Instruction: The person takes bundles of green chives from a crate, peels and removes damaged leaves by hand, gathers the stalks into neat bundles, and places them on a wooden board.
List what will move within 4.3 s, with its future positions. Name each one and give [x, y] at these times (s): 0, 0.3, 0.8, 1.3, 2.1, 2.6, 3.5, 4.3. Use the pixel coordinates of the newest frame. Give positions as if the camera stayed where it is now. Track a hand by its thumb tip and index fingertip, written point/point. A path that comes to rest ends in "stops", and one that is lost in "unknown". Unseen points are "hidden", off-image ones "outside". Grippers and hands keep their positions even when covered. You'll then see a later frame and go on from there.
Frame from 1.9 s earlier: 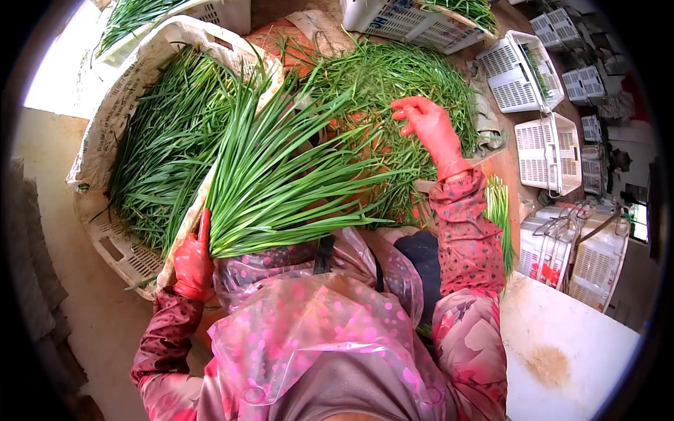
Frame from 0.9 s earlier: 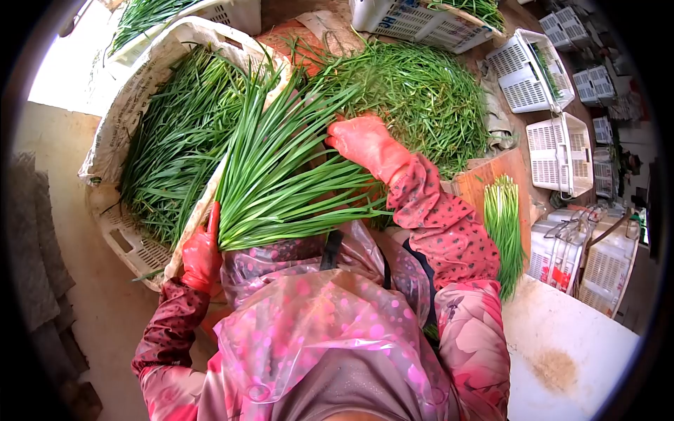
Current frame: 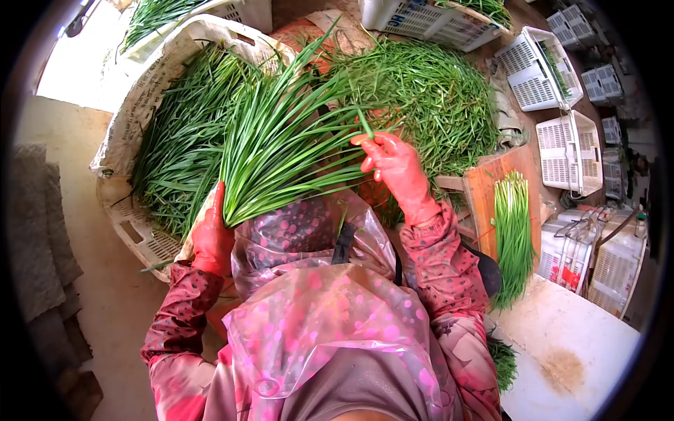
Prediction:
bunch of green chives: [276, 153] [273, 150] [274, 155] [294, 85] [304, 191] [297, 196] [294, 197] [491, 217]
left hand: [239, 220]/[219, 187] [229, 219]/[219, 184] [222, 219]/[218, 179] [230, 150]/[231, 95] [244, 265]/[256, 261] [240, 270]/[254, 267] [234, 286]/[235, 286] [401, 282]/[391, 284]
right hand: [366, 145]/[359, 143] [311, 150]/[318, 140] [358, 130]/[351, 137] [329, 189]/[323, 196] [450, 148]/[422, 139] [379, 116]/[370, 106] [392, 99]/[387, 98] [422, 140]/[374, 126]

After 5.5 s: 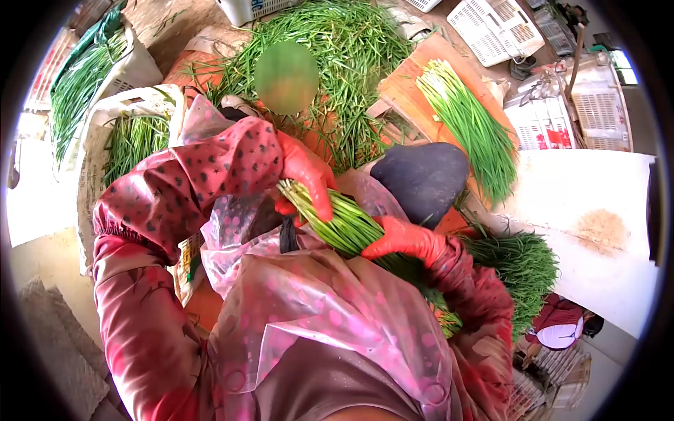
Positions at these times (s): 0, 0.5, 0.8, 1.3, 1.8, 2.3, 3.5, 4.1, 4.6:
bunch of green chives: [358, 232] [364, 200] [340, 199] [334, 196] [330, 198] [335, 184] [331, 187] [390, 159] [486, 126]
left hand: [326, 214]/[321, 221] [294, 166]/[308, 194] [296, 183]/[298, 207] [298, 197]/[290, 154] [274, 166]/[276, 166] [277, 181]/[308, 171] [286, 119]/[302, 115] [274, 78]/[284, 71] [370, 115]/[358, 89]
right hand: [363, 264]/[349, 248] [369, 231]/[351, 205] [350, 233]/[335, 211] [354, 236]/[343, 228] [353, 233]/[342, 227] [346, 212]/[332, 203] [291, 146]/[296, 90] [403, 182]/[409, 158] [491, 126]/[500, 104]

